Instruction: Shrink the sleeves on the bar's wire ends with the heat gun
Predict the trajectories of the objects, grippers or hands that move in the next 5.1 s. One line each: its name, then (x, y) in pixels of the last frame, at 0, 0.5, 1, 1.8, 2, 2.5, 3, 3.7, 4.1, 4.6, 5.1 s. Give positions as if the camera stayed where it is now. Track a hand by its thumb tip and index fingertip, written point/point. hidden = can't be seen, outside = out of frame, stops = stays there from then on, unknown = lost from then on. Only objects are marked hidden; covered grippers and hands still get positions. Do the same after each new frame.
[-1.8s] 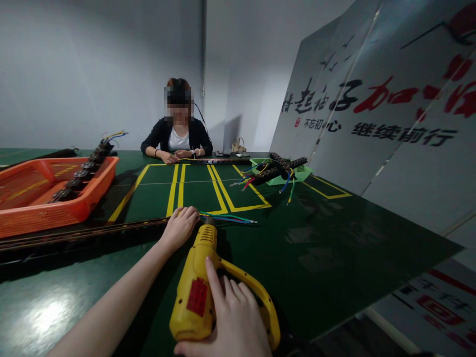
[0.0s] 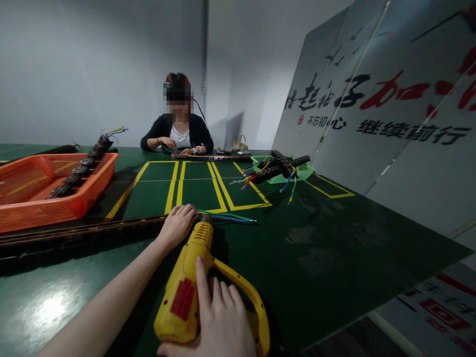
yellow heat gun: (189, 282) (206, 288) (246, 283) (184, 285) (184, 284) (207, 289) (249, 284) (230, 282) (185, 286) (192, 287) (239, 282)
long black bar with colored wire ends: (95, 235) (98, 234) (98, 235) (96, 235) (96, 235) (90, 238) (85, 237) (87, 238) (86, 238) (78, 239) (76, 240)
right hand: outside/(202, 259) outside/(215, 264) (236, 341)/(259, 261) outside/(195, 260) outside/(195, 260) outside/(216, 264) (241, 339)/(262, 264) (211, 335)/(243, 261) outside/(198, 262) outside/(203, 261) (231, 347)/(249, 262)

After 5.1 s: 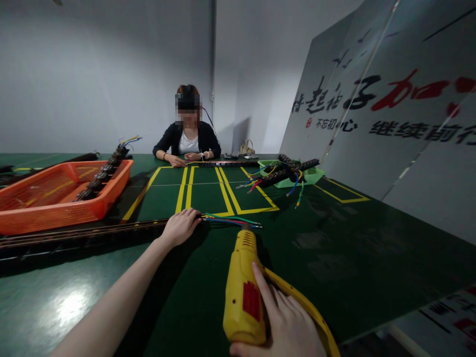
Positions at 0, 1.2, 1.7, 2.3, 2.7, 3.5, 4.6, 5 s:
yellow heat gun: (246, 285) (247, 282) (230, 280) (221, 279) (220, 281) (219, 278) (222, 279) (237, 277)
long black bar with colored wire ends: (98, 239) (122, 237) (127, 237) (125, 236) (120, 237) (112, 238) (102, 238) (105, 242)
left hand: (201, 218)/(200, 215) (223, 225)/(226, 220) (223, 222)/(224, 222) (224, 218)/(225, 220) (224, 219)/(225, 221) (213, 229)/(208, 219) stops
right hand: (238, 349)/(256, 265) (233, 341)/(260, 265) (208, 346)/(238, 263) (200, 351)/(230, 259) (201, 352)/(231, 263) (200, 352)/(226, 258) (212, 349)/(228, 258) (230, 347)/(246, 255)

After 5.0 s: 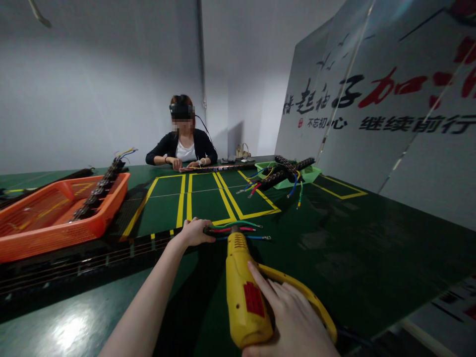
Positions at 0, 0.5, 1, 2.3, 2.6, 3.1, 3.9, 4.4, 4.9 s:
yellow heat gun: (245, 287) (257, 276) (243, 283) (249, 276) (256, 271) (250, 275) (219, 298) (231, 289) (253, 271)
long black bar with colored wire ends: (106, 262) (110, 259) (124, 255) (132, 256) (132, 256) (136, 253) (131, 255) (126, 257) (121, 257)
left hand: (214, 240)/(213, 228) (215, 239)/(215, 229) (214, 236)/(215, 227) (217, 232)/(215, 229) (218, 228)/(214, 231) stops
right hand: outside/(253, 263) (255, 336)/(264, 255) (243, 347)/(251, 262) (247, 338)/(259, 254) (254, 321)/(266, 252) (242, 327)/(260, 256) outside/(226, 274) outside/(237, 264) (252, 323)/(262, 251)

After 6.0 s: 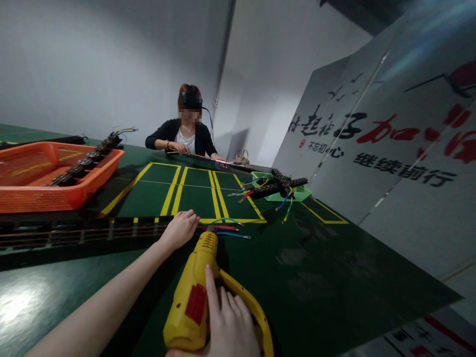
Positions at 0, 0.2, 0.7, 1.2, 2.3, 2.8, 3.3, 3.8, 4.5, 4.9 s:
yellow heat gun: (197, 289) (184, 295) (192, 294) (215, 281) (220, 278) (183, 295) (188, 294) (217, 282) (226, 280) (187, 291)
right hand: outside/(210, 265) outside/(199, 272) outside/(203, 270) (199, 349)/(227, 260) (202, 333)/(234, 260) outside/(195, 277) (179, 342)/(198, 271) (201, 349)/(230, 261) (208, 332)/(239, 262) outside/(198, 269)

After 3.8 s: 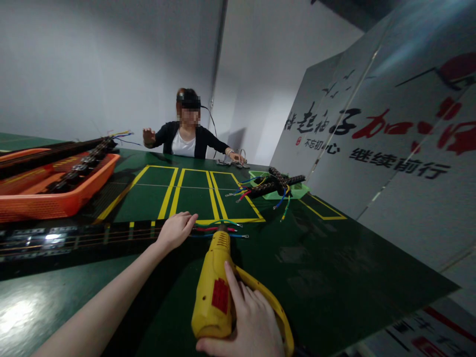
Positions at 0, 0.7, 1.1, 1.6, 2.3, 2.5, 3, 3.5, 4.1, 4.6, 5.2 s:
yellow heat gun: (216, 284) (225, 281) (186, 294) (197, 291) (232, 277) (233, 276) (232, 278) (225, 283) (177, 295) (199, 285) (220, 277)
long black bar with colored wire ends: (97, 241) (92, 243) (91, 244) (89, 243) (105, 240) (109, 240) (119, 239) (113, 239) (100, 241) stops
left hand: (198, 215)/(191, 228) (193, 224)/(194, 226) (194, 225)/(197, 226) (195, 225)/(195, 227) (207, 227)/(204, 230) (214, 226)/(208, 229) (216, 221)/(206, 227) (214, 220)/(211, 219) (195, 221)/(190, 226) (197, 222)/(187, 230) (197, 222)/(185, 229)
right hand: (202, 351)/(229, 261) (208, 334)/(238, 262) outside/(197, 271) outside/(205, 266) (215, 333)/(242, 256) (217, 333)/(243, 256) (213, 335)/(242, 259) (200, 344)/(236, 263) outside/(190, 269) outside/(208, 262) (198, 340)/(232, 258)

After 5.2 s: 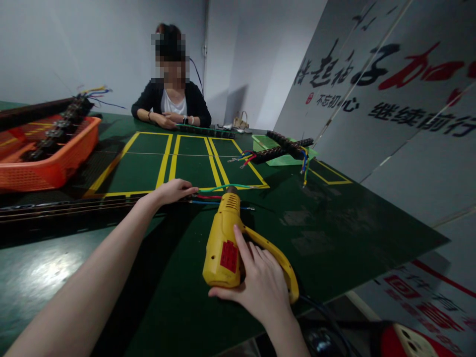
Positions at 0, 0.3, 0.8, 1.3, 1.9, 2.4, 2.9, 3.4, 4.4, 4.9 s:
yellow heat gun: (227, 242) (241, 240) (241, 238) (201, 247) (178, 253) (189, 248) (204, 248) (235, 238) (191, 254) (188, 259)
long black bar with colored wire ends: (94, 212) (88, 212) (86, 212) (81, 214) (84, 213) (87, 213) (93, 213) (93, 212) (90, 213) (96, 214)
left hand: (199, 190)/(187, 198) (199, 190)/(189, 197) (199, 190)/(191, 197) (201, 190)/(195, 195) (198, 185)/(197, 192) (198, 187)/(194, 194) (198, 188)/(193, 195) (199, 187)/(195, 193) stops
right hand: (209, 295)/(239, 224) (223, 282)/(254, 224) (221, 275)/(255, 223) (176, 307)/(214, 228) (170, 321)/(190, 233) (205, 290)/(221, 272) (217, 287)/(238, 271) (246, 272)/(263, 264) (203, 293)/(226, 279) (204, 296)/(226, 277)

